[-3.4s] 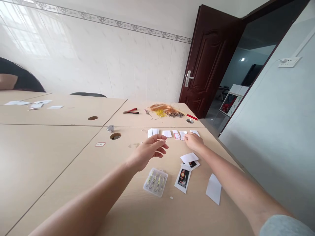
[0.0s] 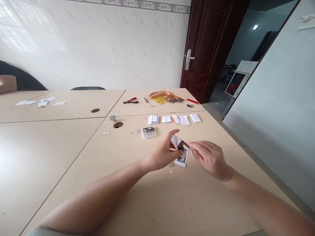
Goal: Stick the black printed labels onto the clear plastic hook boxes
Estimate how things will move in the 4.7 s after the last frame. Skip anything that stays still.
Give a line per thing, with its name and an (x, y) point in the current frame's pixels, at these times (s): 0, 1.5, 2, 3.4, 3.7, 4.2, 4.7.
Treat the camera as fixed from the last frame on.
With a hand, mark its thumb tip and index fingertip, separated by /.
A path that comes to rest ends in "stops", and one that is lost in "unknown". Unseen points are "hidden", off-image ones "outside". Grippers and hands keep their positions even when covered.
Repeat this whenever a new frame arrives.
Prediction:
black printed label on white backing: (178, 143) (179, 151) (179, 151) (175, 144) (174, 145) (177, 146) (175, 149)
black printed label on white backing: (186, 145) (196, 146) (196, 146) hidden hidden hidden hidden
left hand: (182, 152)/(179, 132) (184, 150)/(186, 141) (186, 151)/(186, 144) (175, 135)/(172, 123) (176, 135)/(174, 130) (184, 146)/(179, 137) (183, 149)/(180, 143)
right hand: (189, 147)/(186, 146) (195, 140)/(195, 136) (195, 140)/(195, 137) (185, 138)/(185, 135) (185, 140)/(183, 130) (188, 139)/(185, 133) (184, 144)/(180, 138)

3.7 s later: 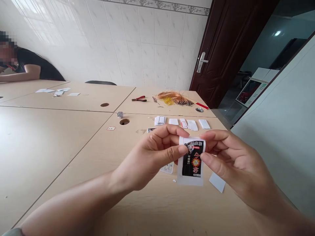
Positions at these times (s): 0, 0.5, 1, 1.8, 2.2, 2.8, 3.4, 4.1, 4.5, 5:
black printed label on white backing: (191, 161) (194, 163) (190, 165) (193, 173) (187, 178) (186, 171) (184, 176) (184, 182) (182, 181) (178, 168)
left hand: (191, 146)/(189, 139) (200, 161)/(194, 149) (196, 162)/(193, 154) (199, 166)/(195, 160) (199, 162)/(196, 162) (197, 160)/(195, 162) (199, 154)/(195, 158) (198, 156)/(193, 158) (200, 156)/(192, 159) (197, 150)/(191, 155)
right hand: (200, 152)/(199, 140) (203, 151)/(201, 144) (198, 157)/(195, 150) (197, 156)/(201, 162) (196, 156)/(201, 162) (198, 155)/(198, 150) (201, 158)/(202, 164) (202, 162)/(203, 167) (201, 159)/(204, 167) (201, 161)/(202, 167)

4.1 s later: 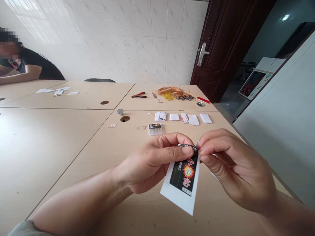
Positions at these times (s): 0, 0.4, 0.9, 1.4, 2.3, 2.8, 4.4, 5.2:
clear plastic hook box: (166, 152) (166, 152) (166, 152) (166, 152) (166, 152) (166, 152) (220, 157) (192, 153)
black printed label on white backing: (183, 176) (181, 175) (176, 161) (186, 157) (187, 152) (191, 153) (237, 149) hidden
left hand: (197, 149)/(192, 152) (199, 149)/(191, 152) (196, 143)/(190, 148) (195, 145)/(191, 141) (194, 146)/(190, 136) (188, 133)/(182, 142) (195, 149)/(208, 148) (194, 137)/(206, 127)
right hand: (201, 155)/(202, 160) (201, 152)/(204, 160) (200, 155)/(201, 160) (201, 148)/(196, 136) (188, 150)/(187, 144) (194, 144)/(190, 145) (233, 141)/(230, 142) unknown

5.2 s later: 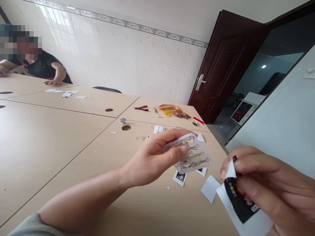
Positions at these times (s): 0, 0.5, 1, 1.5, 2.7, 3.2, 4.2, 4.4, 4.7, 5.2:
black printed label on white backing: (242, 200) (203, 177) (203, 172) stops
left hand: (191, 146)/(198, 140) (193, 146)/(201, 139) (198, 159)/(205, 139) (197, 152)/(204, 140) (198, 154)/(210, 144) stops
right hand: (231, 175)/(231, 175) (202, 170)/(197, 164) (200, 166)/(197, 158) (202, 165)/(197, 158) (203, 166)/(199, 157) (204, 166)/(199, 159) (202, 166)/(197, 158) stops

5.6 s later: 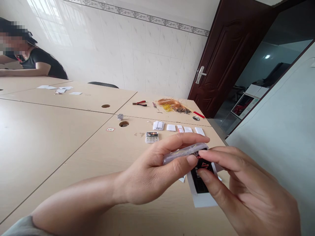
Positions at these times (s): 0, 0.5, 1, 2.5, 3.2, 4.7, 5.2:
clear plastic hook box: (186, 152) (186, 152) (185, 152) (185, 151) (180, 159) (187, 166) (183, 163)
black printed label on white backing: (203, 176) (203, 177) (203, 176) (206, 178) (191, 161) (194, 170) (186, 159)
left hand: (202, 157)/(213, 144) (202, 156)/(213, 144) (201, 157)/(211, 144) (200, 155)/(211, 141) (191, 140)/(200, 136) (201, 160)/(195, 145) (198, 143)/(197, 138)
right hand: (203, 166)/(198, 158) (203, 167)/(198, 159) (206, 168)/(200, 160) (208, 163)/(206, 149) (225, 179)/(215, 152) (206, 161)/(200, 151) (199, 156)/(196, 145)

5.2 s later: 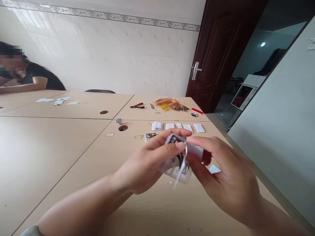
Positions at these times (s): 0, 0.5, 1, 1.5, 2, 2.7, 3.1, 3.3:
clear plastic hook box: (176, 161) (174, 154) (176, 150) (167, 161) (166, 164) (166, 160) stops
black printed label on white backing: (179, 156) (175, 143) (177, 142) (172, 159) (171, 162) (169, 157) stops
black printed label on white backing: hidden (201, 159) (201, 159) (201, 159) (201, 159) (199, 155) (203, 154) (203, 154)
left hand: (189, 139)/(190, 134) (178, 134)/(187, 132) (182, 131)/(186, 131) (175, 150)/(176, 149) (176, 153)/(176, 154) (174, 151)/(173, 152) stops

